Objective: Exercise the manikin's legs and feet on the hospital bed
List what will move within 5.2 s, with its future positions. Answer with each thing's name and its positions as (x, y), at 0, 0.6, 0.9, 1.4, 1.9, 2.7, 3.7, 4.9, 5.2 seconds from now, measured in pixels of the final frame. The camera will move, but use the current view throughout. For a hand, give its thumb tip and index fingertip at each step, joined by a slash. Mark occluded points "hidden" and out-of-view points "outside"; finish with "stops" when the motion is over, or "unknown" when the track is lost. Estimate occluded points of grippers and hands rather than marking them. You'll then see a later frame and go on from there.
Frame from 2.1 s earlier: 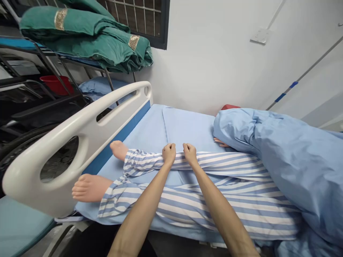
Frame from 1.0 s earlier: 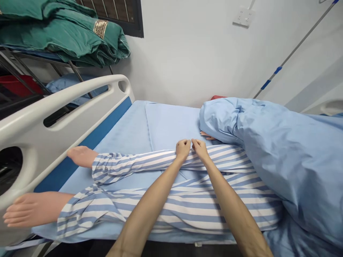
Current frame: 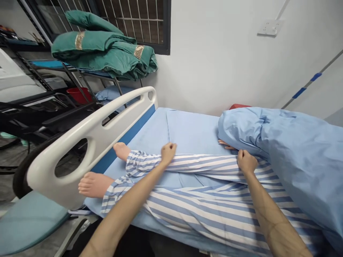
left hand: (174, 145)/(174, 152) (153, 150)/(154, 153) (157, 146)/(160, 152) (169, 148)/(169, 151) (185, 149)/(184, 154) (215, 152)/(215, 157) (189, 163)/(184, 168) (143, 185)/(145, 185) (143, 179)/(143, 186)
right hand: (241, 151)/(240, 155) (156, 151)/(159, 158) (161, 143)/(163, 151) (177, 145)/(179, 152) (190, 144)/(191, 152) (229, 146)/(227, 153) (244, 150)/(243, 155) (147, 186)/(146, 196) (149, 184)/(147, 195)

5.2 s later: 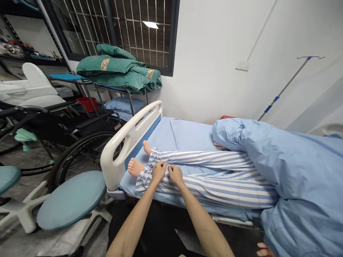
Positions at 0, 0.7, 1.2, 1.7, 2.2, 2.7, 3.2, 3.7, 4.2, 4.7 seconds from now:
left hand: (165, 164)/(165, 169) (168, 165)/(167, 171) (175, 167)/(176, 174) (185, 166)/(185, 174) (188, 168)/(188, 174) (196, 169)/(195, 176) (207, 174)/(207, 180) (215, 175)/(216, 182) (225, 176)/(225, 183) (231, 178)/(231, 184)
right hand: (170, 166)/(170, 173) (175, 166)/(176, 174) (179, 165)/(180, 172) (189, 165)/(189, 172) (198, 168)/(199, 176) (206, 172)/(205, 180) (217, 172)/(217, 180) (224, 175)/(222, 180) (235, 176)/(234, 183) (248, 176)/(247, 184)

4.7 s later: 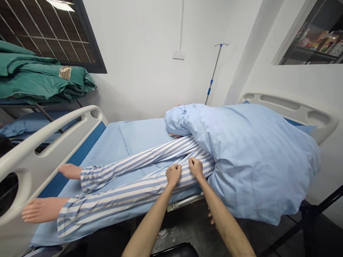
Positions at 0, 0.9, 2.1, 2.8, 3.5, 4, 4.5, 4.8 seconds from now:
left hand: (178, 165)/(178, 172) (182, 167)/(180, 174) (109, 185)/(112, 190) (108, 187)/(111, 190) (108, 186)/(113, 188) (108, 186)/(113, 188) (108, 188)/(111, 191) (108, 188)/(111, 191)
right hand: (191, 157)/(191, 164) (198, 155)/(198, 161) (198, 156)/(198, 161) (196, 161)/(196, 164) (181, 178)/(186, 174) (181, 176)/(186, 172) (182, 175)/(182, 171) (185, 182)/(186, 178)

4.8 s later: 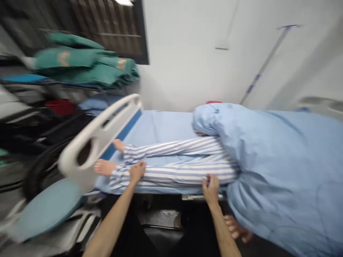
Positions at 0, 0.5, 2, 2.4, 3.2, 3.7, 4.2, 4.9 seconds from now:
left hand: (143, 164)/(144, 167) (145, 162)/(144, 166) (150, 159)/(148, 166) (158, 159)/(155, 166) (174, 160)/(172, 166) (183, 162)/(181, 168) (195, 161)/(192, 167) (208, 159)/(206, 166)
right hand: (206, 180)/(207, 176) (164, 170)/(163, 172) (154, 158)/(154, 165) (162, 156)/(163, 164) (179, 158)/(180, 166) (190, 159)/(190, 166) (201, 159)/(200, 166) (216, 159)/(214, 166)

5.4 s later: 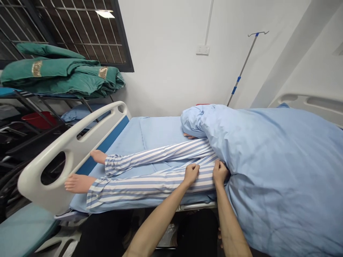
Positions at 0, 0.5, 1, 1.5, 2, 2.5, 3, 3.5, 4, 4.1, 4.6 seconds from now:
left hand: (197, 165)/(197, 173) (123, 171)/(121, 179) (120, 173)/(118, 180) (128, 166)/(130, 175) (144, 166)/(145, 175) (159, 165)/(159, 175) (176, 165)/(174, 174) (193, 162)/(193, 170) (195, 165)/(197, 172) (192, 166)/(193, 173) (125, 170)/(126, 177)
right hand: (219, 160)/(215, 166) (212, 161)/(211, 166) (120, 173)/(121, 180) (135, 166)/(137, 175) (150, 167)/(150, 175) (169, 163)/(170, 171) (184, 160)/(183, 168) (198, 160)/(197, 166) (216, 158)/(213, 163) (215, 159)/(212, 164) (212, 161)/(212, 165)

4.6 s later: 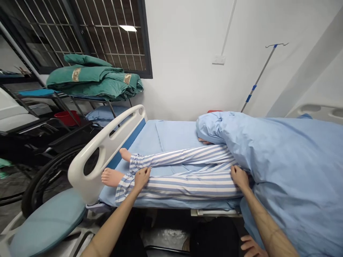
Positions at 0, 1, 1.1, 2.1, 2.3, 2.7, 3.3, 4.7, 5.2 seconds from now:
left hand: (150, 168)/(150, 175) (146, 172)/(147, 176) (147, 170)/(147, 175) (151, 174)/(151, 176) stops
right hand: (232, 167)/(232, 172) (160, 170)/(159, 176) (160, 170)/(159, 176) (159, 170)/(160, 178) (158, 172)/(160, 178) (156, 173)/(161, 178) (159, 172)/(162, 177) stops

